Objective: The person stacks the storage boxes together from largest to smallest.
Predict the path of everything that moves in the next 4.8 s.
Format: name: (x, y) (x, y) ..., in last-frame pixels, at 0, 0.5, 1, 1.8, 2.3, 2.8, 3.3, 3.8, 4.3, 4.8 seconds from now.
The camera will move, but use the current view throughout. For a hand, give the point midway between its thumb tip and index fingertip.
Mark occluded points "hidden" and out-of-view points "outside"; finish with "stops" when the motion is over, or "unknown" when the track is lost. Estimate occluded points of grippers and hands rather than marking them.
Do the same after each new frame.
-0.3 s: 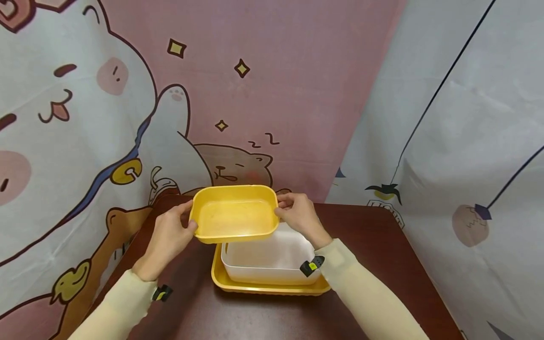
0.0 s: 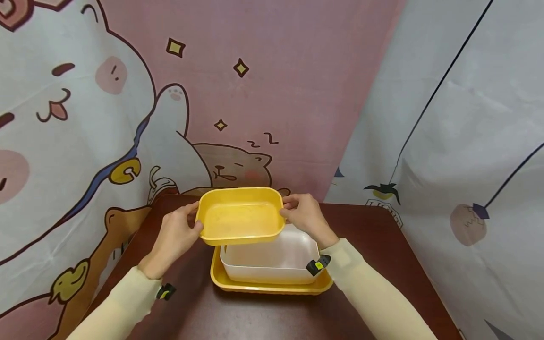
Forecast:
small yellow plastic tray: (241, 215) (250, 218) (261, 220) (269, 225) (270, 228) (271, 231) (271, 234) (272, 238) stops
left hand: (204, 213) (215, 214) (227, 214) (236, 219) (239, 229) (241, 230) (243, 229) (243, 232) (246, 234) (247, 237)
right hand: (286, 208) (295, 211) (304, 214) (312, 219) (312, 222) (310, 229) (310, 233) stops

